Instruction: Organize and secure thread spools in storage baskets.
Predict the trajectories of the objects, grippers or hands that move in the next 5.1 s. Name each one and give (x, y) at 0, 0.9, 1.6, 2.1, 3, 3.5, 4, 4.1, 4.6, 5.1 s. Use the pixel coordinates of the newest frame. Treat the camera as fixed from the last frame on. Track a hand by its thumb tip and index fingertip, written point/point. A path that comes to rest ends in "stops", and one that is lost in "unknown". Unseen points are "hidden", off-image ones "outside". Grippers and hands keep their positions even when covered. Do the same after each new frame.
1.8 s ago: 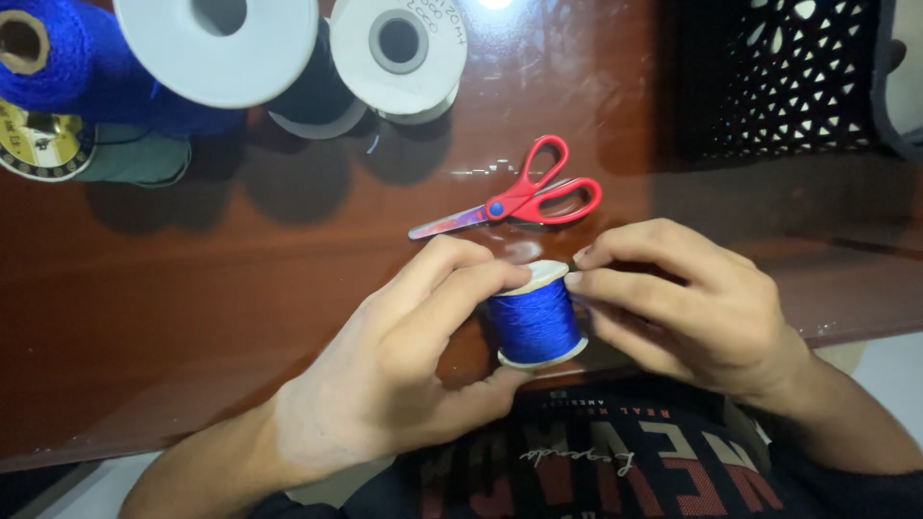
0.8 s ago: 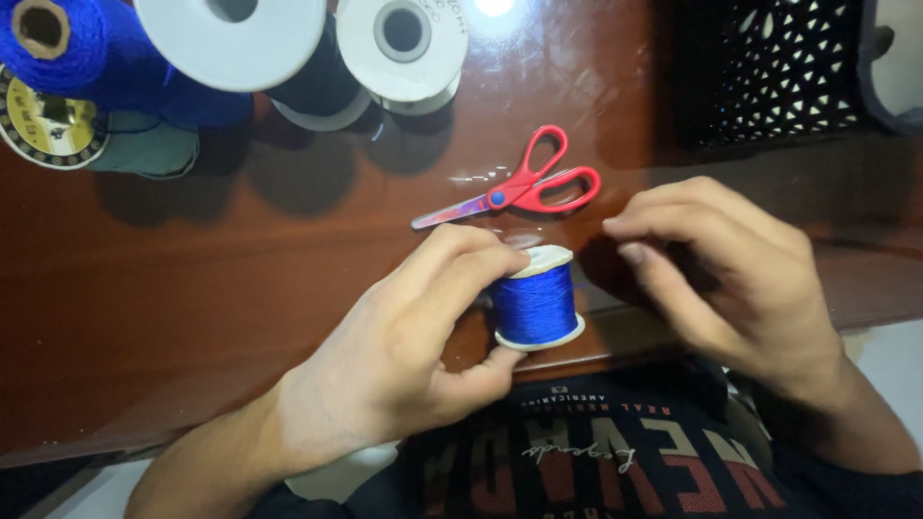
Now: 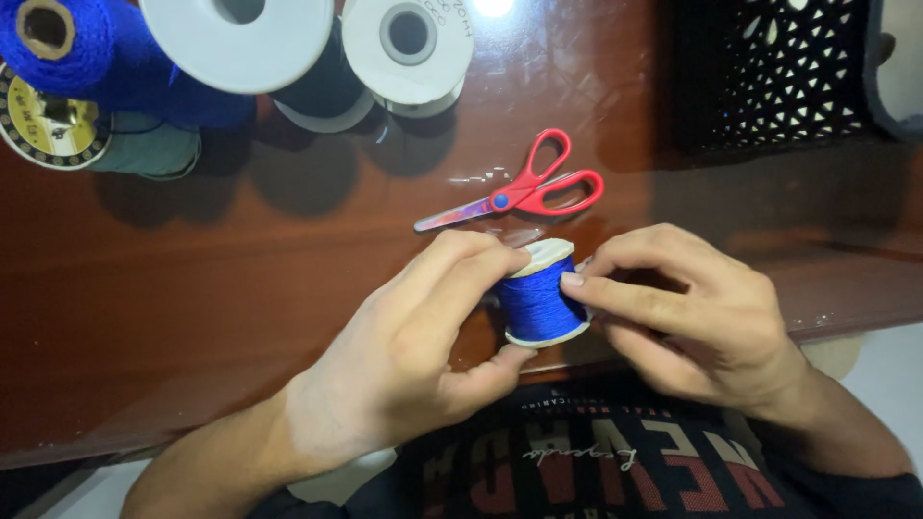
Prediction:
left hand: (526, 349)/(523, 258) (527, 358)/(530, 256) (528, 360)/(520, 268) (529, 355)/(522, 271) (535, 358)/(525, 283) (514, 349)/(553, 286) (514, 368)/(542, 296) (515, 366)/(546, 296) (517, 368)/(550, 290) (524, 361)/(551, 292)
right hand: (603, 314)/(572, 279) (578, 298)/(588, 271) (588, 304)/(599, 282) (591, 308)/(589, 274) (598, 318)/(604, 293) (596, 302)/(591, 291) (586, 286)/(580, 259) (602, 280)/(592, 253) (613, 292)/(591, 273) (582, 298)/(586, 268)

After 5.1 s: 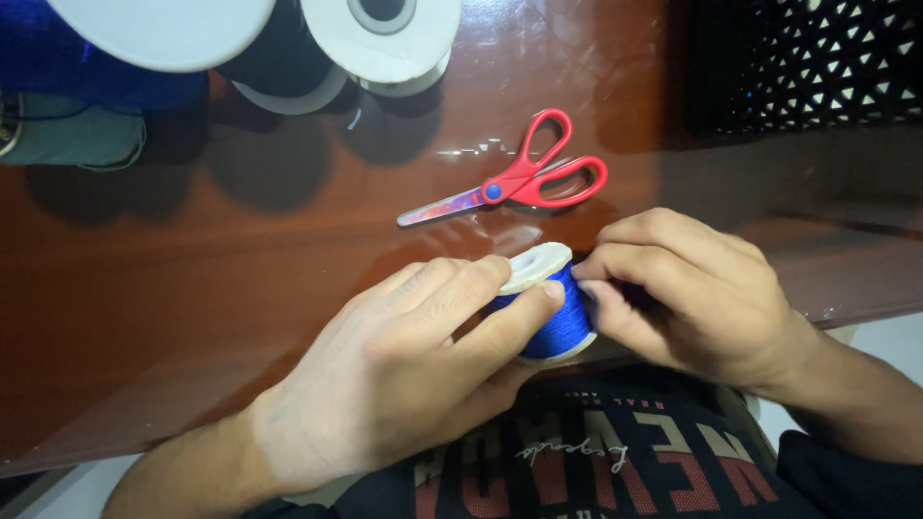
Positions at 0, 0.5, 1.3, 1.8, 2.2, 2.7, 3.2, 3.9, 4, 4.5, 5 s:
small white spool of blue thread: (545, 303) (551, 309) (551, 305) (557, 316) (558, 314) stops
left hand: (524, 368)/(554, 294) (517, 374)/(562, 296) (518, 370)/(563, 292) (515, 378)/(569, 301) (518, 376)/(568, 299) (527, 378)/(567, 295) (530, 377)/(572, 293) (522, 373)/(572, 296) stops
right hand: (585, 293)/(590, 261) (611, 291)/(605, 273) (595, 302)/(602, 273) (621, 308)/(610, 291) (615, 299)/(611, 288) (620, 312)/(613, 289) (600, 318)/(613, 271) (596, 317)/(598, 281) (597, 314)/(598, 283) (615, 302)/(617, 301) (615, 281)/(612, 278)

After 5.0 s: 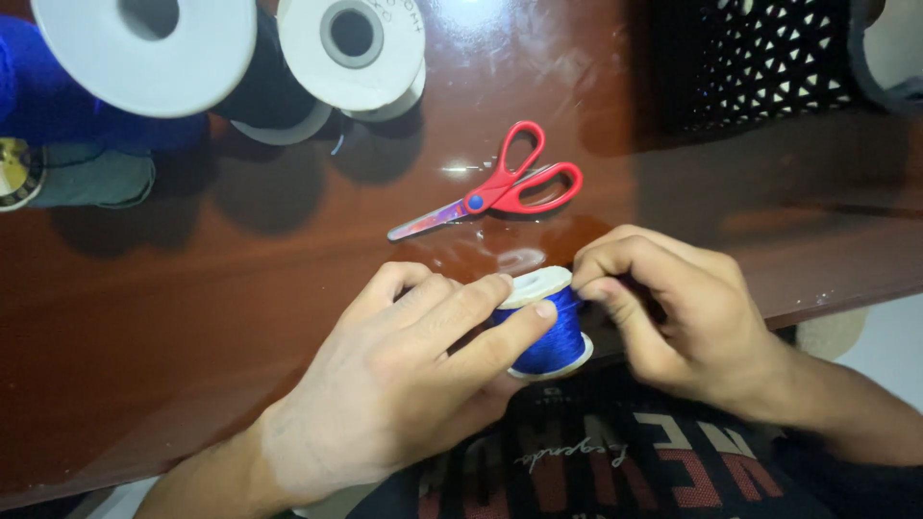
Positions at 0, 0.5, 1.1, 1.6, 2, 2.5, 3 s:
left hand: (503, 388)/(549, 311) (520, 396)/(552, 313) (523, 391)/(553, 307) (520, 392)/(554, 305) (512, 392)/(557, 310) (517, 383)/(553, 314) (534, 385)/(559, 317)
right hand: (593, 290)/(589, 287) (591, 320)/(589, 292) (598, 326)/(594, 314) (595, 327)/(593, 292) (620, 347)/(580, 309) (600, 337)/(594, 301) (605, 350)/(601, 320)

